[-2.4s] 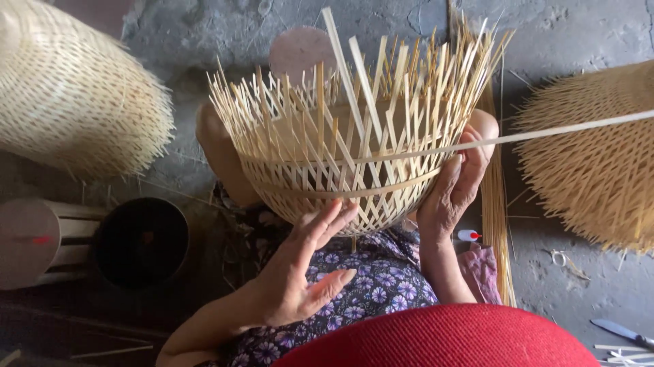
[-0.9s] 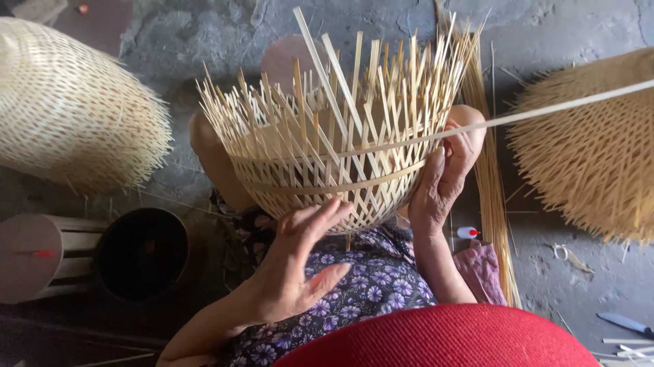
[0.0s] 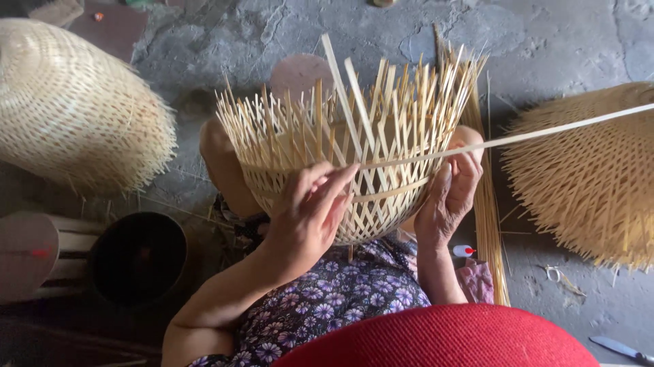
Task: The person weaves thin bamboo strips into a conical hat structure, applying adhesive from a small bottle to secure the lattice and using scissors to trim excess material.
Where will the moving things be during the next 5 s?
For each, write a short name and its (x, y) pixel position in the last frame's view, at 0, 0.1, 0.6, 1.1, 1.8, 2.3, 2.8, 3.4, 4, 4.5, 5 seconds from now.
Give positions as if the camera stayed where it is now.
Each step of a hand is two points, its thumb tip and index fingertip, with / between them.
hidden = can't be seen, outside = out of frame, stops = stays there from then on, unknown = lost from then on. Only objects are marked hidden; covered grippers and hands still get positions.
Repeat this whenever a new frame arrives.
long thin bamboo weaving strip: (501, 142) (505, 147) (518, 187) (506, 201) (503, 219) (500, 205) (506, 201) (504, 226) (500, 135) (518, 122) (484, 115)
left hand: (350, 202)/(349, 171) (354, 190)/(355, 161) (358, 180)/(353, 166) (356, 181)/(349, 169) (357, 181)/(349, 172) (356, 181)/(349, 173) (364, 183)/(348, 176) (365, 184)/(347, 176) (350, 177)/(352, 164) (357, 162)/(345, 159) (363, 156)/(345, 160)
right hand: (445, 168)/(455, 152) (447, 164)/(453, 153) (381, 160)/(381, 149) (378, 167)/(387, 145) (368, 173)/(369, 146) (360, 177)/(369, 152) (363, 166)/(371, 150) (384, 168)/(390, 167) (374, 175)/(377, 157) (400, 155)/(404, 146) (393, 161)/(398, 152)

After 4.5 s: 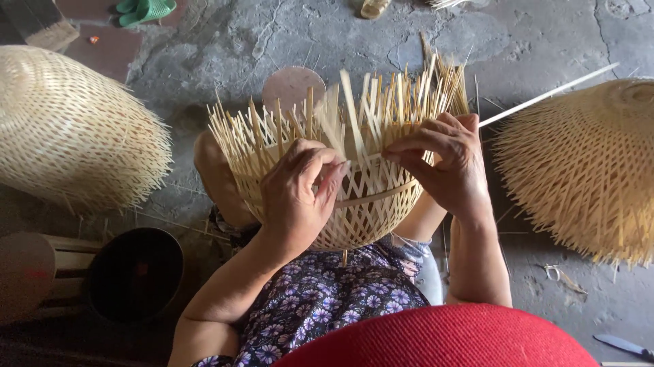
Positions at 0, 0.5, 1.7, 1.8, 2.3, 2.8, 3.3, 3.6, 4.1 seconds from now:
unfinished woven bamboo hat frame: (342, 166) (338, 164) (338, 165) (336, 166) (330, 163) (334, 162) (337, 163) stops
long thin bamboo weaving strip: (496, 118) (465, 114) (455, 120) (452, 120) (451, 118) (457, 120) stops
left hand: (346, 164)/(333, 162) (351, 158)/(334, 162) (352, 195)/(325, 152) (352, 193)/(324, 150) (321, 177)/(309, 157) (335, 155)/(321, 155) (352, 161)/(328, 138) (359, 151)/(349, 132) (340, 153)/(330, 130)

